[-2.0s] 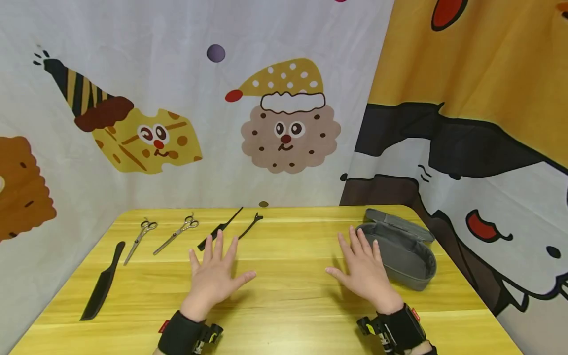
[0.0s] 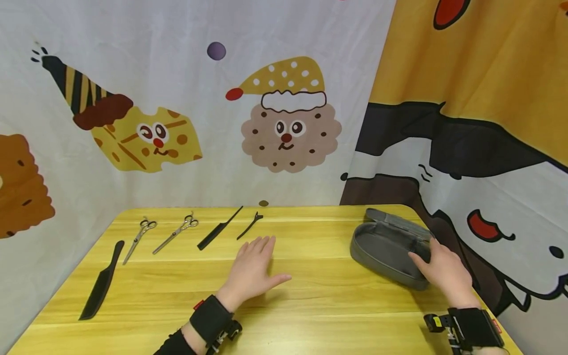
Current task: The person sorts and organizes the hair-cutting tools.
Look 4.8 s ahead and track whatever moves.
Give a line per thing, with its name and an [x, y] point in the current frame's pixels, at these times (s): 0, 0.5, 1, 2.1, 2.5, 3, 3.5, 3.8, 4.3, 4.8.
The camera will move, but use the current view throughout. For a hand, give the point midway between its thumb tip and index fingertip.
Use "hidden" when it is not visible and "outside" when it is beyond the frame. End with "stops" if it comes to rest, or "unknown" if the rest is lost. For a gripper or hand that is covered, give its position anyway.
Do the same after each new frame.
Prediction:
gray zippered case: [393, 250] [393, 251] [393, 250] [369, 246] [349, 245] [328, 245] [305, 247] [295, 253] [286, 259] [284, 262]
left hand: [283, 258] [290, 256] [303, 255] [320, 243] [310, 235] [292, 243] [269, 243] [260, 248] [251, 255] [249, 260]
right hand: [424, 248] [429, 259] [436, 266] [411, 254] [389, 248] [367, 243] [342, 244] [332, 248] [322, 255] [322, 262]

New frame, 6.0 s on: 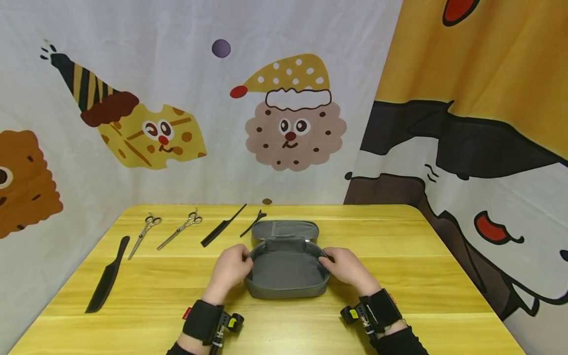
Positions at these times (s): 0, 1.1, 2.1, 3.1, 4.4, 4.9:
left hand: [250, 262] [241, 245] [196, 227] [188, 227] [182, 237] [182, 238]

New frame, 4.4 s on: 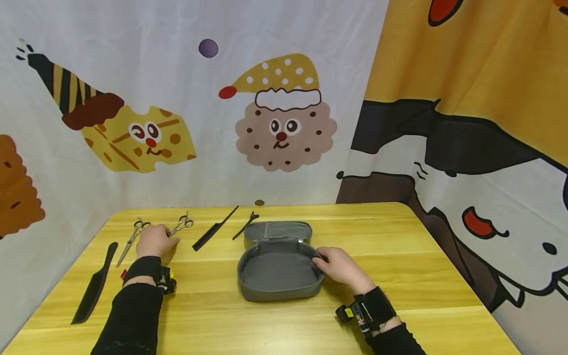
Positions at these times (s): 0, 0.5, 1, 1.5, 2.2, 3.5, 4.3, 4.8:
silver hair scissors: [175, 229] [175, 230] [176, 230] [176, 232] [174, 234] hidden [197, 214] [214, 207]
right hand: [318, 263] [318, 263] [318, 263] [318, 263] [318, 263] [318, 263] [318, 263] [312, 243]

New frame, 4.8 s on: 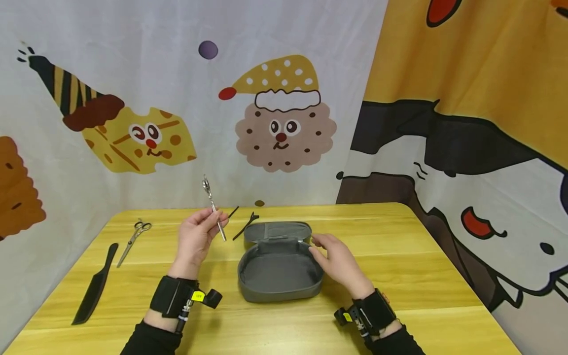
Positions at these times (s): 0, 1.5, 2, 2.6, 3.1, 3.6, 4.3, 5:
silver hair scissors: [214, 208] [250, 215] [257, 219] [262, 220] [275, 212] [271, 223] [265, 236] [266, 240]
left hand: [220, 212] [260, 221] [266, 226] [269, 227] [257, 217] [238, 215] [245, 224] [245, 232]
right hand: [312, 244] [271, 244] [276, 243] [279, 242] [291, 234] [292, 237] [288, 243] [288, 244]

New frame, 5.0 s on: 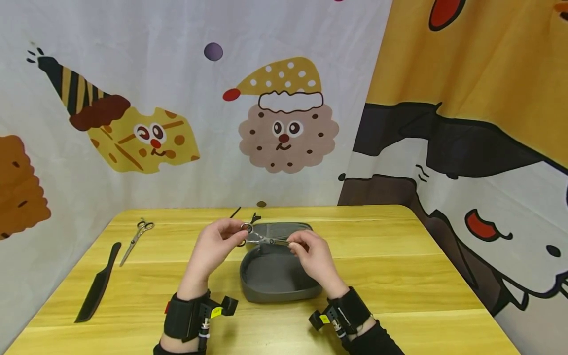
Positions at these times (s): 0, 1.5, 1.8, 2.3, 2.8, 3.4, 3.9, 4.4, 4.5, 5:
silver hair scissors: [268, 240] [268, 235] [265, 233] [256, 230] [252, 231] [250, 233] stops
left hand: [247, 231] [245, 229] [241, 227] [234, 225] [230, 226] [229, 228] stops
right hand: [290, 245] [299, 228] [304, 224] [311, 221] [312, 223] [314, 223] [316, 221] [312, 227] [310, 229] [310, 232]

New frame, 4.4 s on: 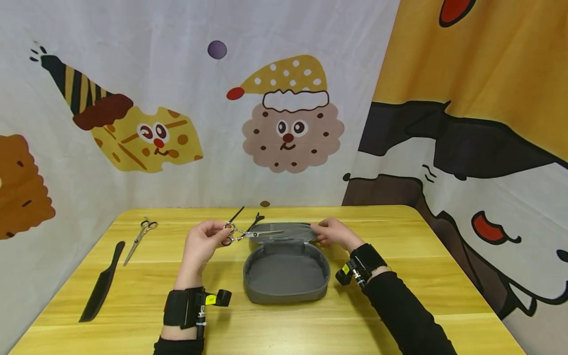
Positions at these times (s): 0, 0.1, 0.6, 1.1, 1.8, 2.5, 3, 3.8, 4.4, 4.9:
silver hair scissors: [252, 234] [252, 234] [250, 233] [243, 227] [239, 222] [239, 221] [240, 218] [251, 217] [262, 216] [265, 217]
left hand: [230, 230] [230, 230] [228, 229] [221, 226] [216, 224] [217, 223] [218, 217] [235, 216] [244, 218] [244, 220]

